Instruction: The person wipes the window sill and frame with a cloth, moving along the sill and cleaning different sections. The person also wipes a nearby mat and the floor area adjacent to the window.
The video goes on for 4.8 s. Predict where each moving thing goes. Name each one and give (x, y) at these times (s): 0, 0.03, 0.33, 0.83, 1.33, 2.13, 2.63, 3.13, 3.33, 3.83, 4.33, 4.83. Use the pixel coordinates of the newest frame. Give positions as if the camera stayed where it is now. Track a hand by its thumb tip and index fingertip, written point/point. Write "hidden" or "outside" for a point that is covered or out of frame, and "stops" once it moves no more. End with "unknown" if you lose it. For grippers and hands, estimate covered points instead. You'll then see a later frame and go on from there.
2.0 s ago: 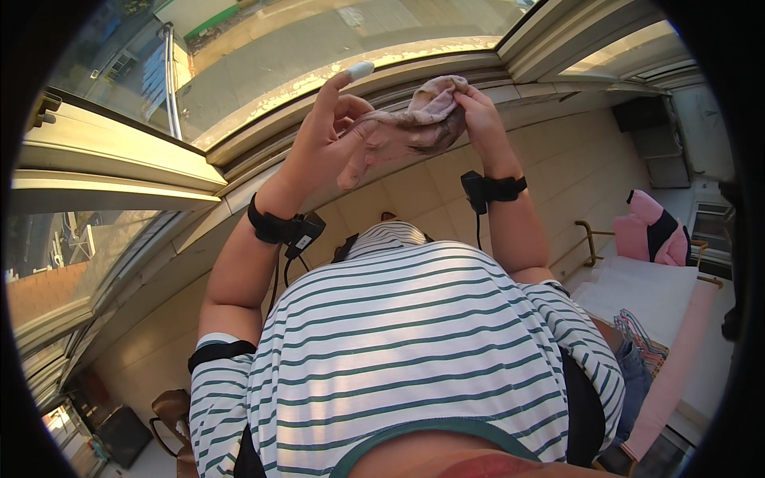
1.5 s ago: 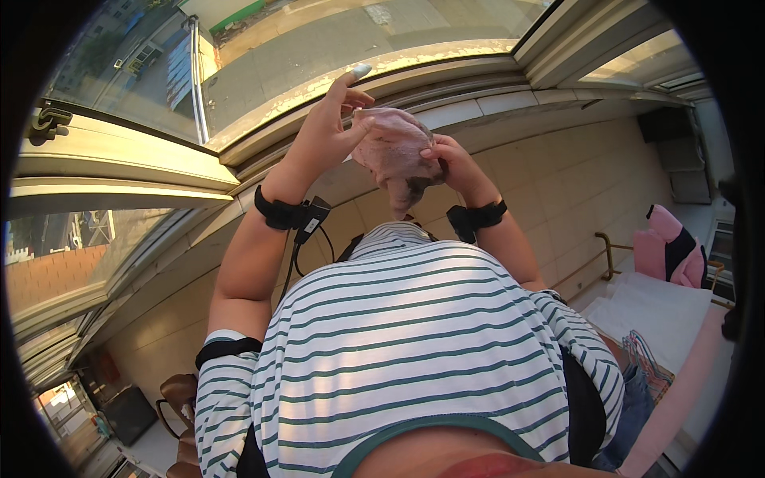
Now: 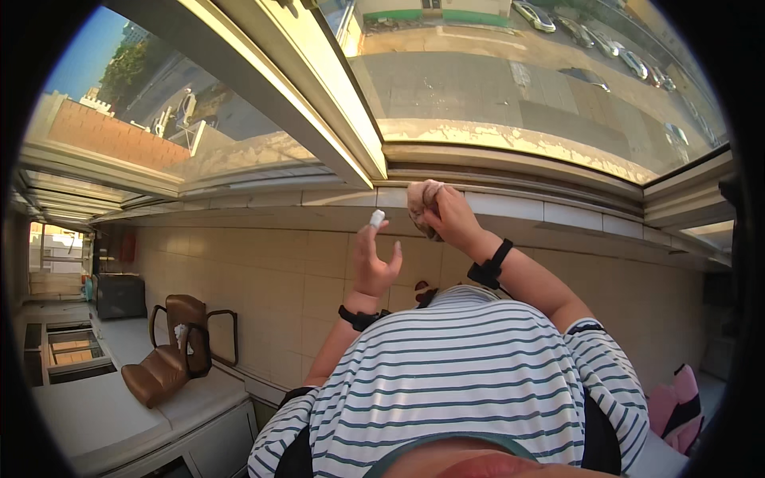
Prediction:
pink cleaning cloth: (422, 206) (421, 203) (424, 196) (424, 191) (417, 194) (415, 203) (410, 206) stops
sliding glass window sash: (179, 114) (179, 114) (179, 114) (141, 110) (142, 100) (409, 4) (543, 6) (572, 34) (569, 35) (560, 36) (555, 43) (528, 91)
left hand: (397, 246)/(379, 220) (406, 242)/(386, 215) (421, 213)/(397, 186) (425, 200)/(415, 178) (422, 202)/(415, 186) (407, 217)/(404, 194) (399, 218)/(392, 197) (397, 220)/(390, 200) (398, 219)/(386, 198) (392, 219)/(382, 196) (393, 223)/(383, 198) (401, 221)/(390, 200)
right hand: (421, 215)/(424, 200) (419, 210)/(424, 196) (424, 158)/(423, 152) (310, 4)/outside (309, 5)/outside (594, 29)/(657, 33) unknown

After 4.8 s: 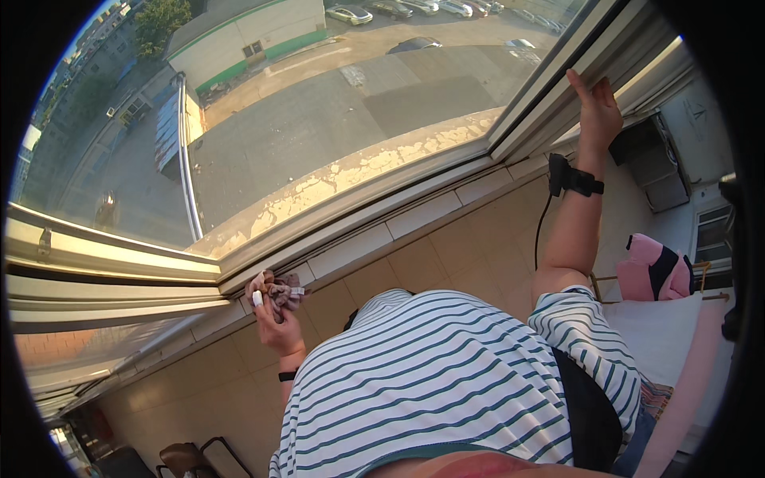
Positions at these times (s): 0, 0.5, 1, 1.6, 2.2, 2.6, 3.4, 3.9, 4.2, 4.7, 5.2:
pink cleaning cloth: (277, 293) (280, 286) (231, 305) (158, 306) (74, 301) (232, 318) (250, 274) (294, 254) (375, 206) (478, 164) (476, 163)
left hand: (278, 307)/(256, 297) (284, 300)/(264, 292) (260, 317)/(213, 330) (250, 360)/(221, 356) (247, 371)/(227, 369) (255, 394)/(233, 393) (273, 381)/(253, 373) (279, 353)/(260, 339) (289, 343)/(273, 328) (299, 326)/(287, 309) (295, 311)/(282, 291)
right hand: (573, 71)/(596, 72) (524, 102)/(541, 95) (232, 306)/(215, 278) unknown

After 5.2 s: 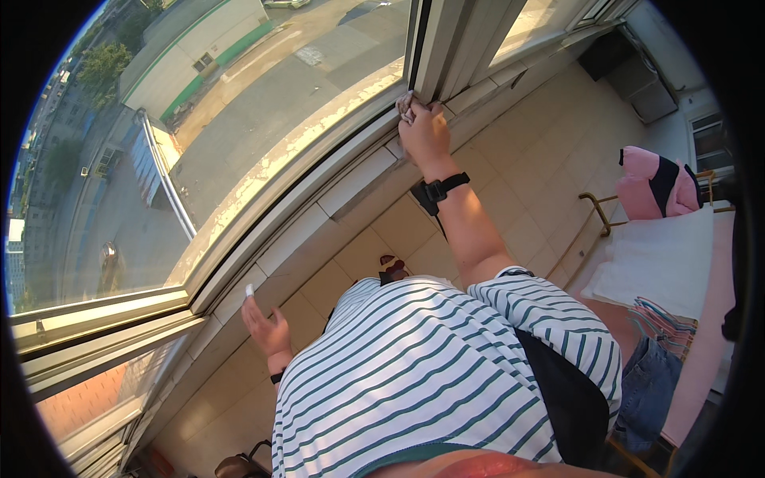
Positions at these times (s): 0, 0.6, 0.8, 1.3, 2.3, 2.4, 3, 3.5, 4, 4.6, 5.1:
pink cleaning cloth: (408, 109) outside outside (414, 100) (410, 64) (429, 38) (419, 113) (283, 243) (403, 136) (474, 94) outside
left hand: (270, 309)/(250, 294) (259, 290)/(236, 288) (258, 292)/(238, 292) (256, 293)/(236, 292) (259, 290)/(236, 288) (259, 290)/(237, 288) (261, 287)/(240, 285) (262, 285)/(240, 282) (259, 285)/(237, 283) (328, 234)/(315, 218) (385, 191)/(384, 174)
right hand: (407, 121)/(408, 107) outside outside (407, 94)/(431, 92) (412, 49)/(433, 46) (431, 24)/(453, 17) (414, 110)/(430, 89) (286, 266)/(276, 262) (404, 145)/(404, 136) (474, 104)/(475, 87) outside

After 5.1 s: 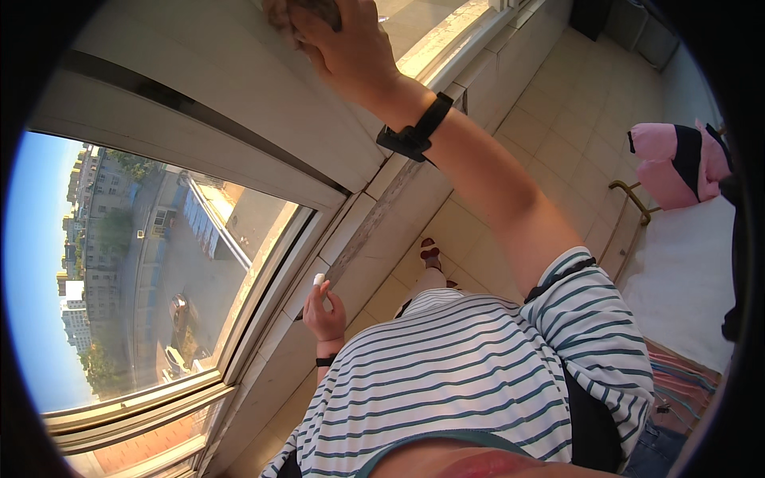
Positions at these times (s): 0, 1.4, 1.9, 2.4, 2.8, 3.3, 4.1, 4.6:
pink cleaning cloth: (299, 14) (406, 141) (402, 146) (439, 99) (483, 52) (507, 31) (509, 26) (500, 20)
left hand: (329, 292)/(321, 281) (391, 170)/(384, 156) (401, 160)/(390, 148) (409, 154)/(400, 142) (411, 153)/(403, 138) (415, 153)/(408, 141) (427, 151)/(421, 136) (420, 138)/(415, 123)
right hand: (310, 37)/(298, 6) (420, 154)/(403, 147) (409, 161)/(393, 145) (448, 105)/(433, 96) (489, 59)/(474, 47) (511, 36)/(503, 26) (510, 17)/(514, 19) (500, 23)/(503, 25)

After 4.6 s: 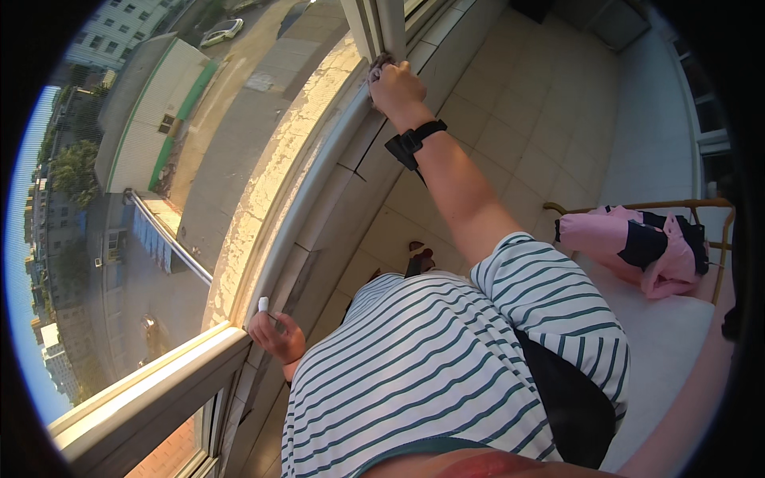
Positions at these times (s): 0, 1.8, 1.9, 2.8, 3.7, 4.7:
pink cleaning cloth: (380, 72) (309, 242) (307, 247) (378, 187) (393, 66) hidden
left hand: (275, 315)/(264, 309) (266, 351)/(259, 349) (266, 351)/(259, 349) (268, 350)/(263, 349) (337, 222)/(334, 208) (372, 133)/(367, 125)
right hand: (378, 81)/(386, 76) (312, 272)/(313, 263) (310, 276)/(311, 267) (381, 190)/(381, 175) (387, 69)/(399, 41) unknown

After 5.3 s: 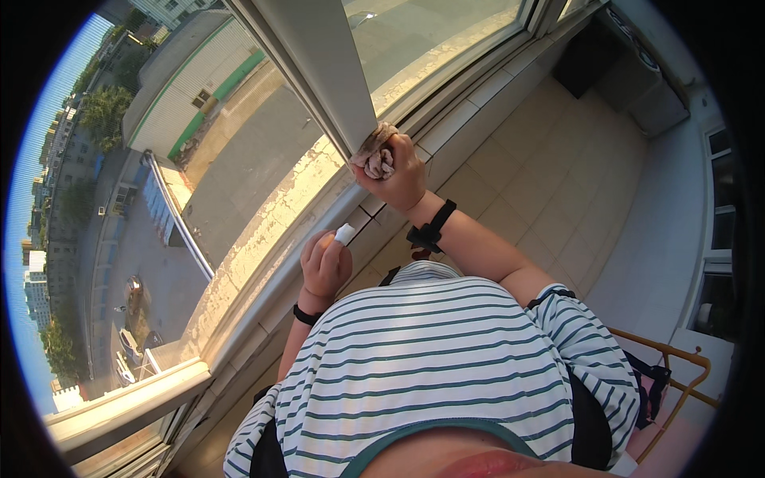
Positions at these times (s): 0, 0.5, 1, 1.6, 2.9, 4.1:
pink cleaning cloth: (377, 153) (401, 173) (447, 134) (375, 164) (390, 153) (515, 66)
left hand: (341, 243)/(340, 238) (389, 218)/(394, 212) (422, 167)/(433, 158) (410, 173)/(409, 157) (403, 211)/(396, 199) (437, 165)/(434, 153)
right hand: (356, 166)/(384, 136) (406, 195)/(405, 173) (448, 151)/(446, 138) (397, 184)/(374, 163) (416, 162)/(398, 152) (509, 48)/(510, 56)

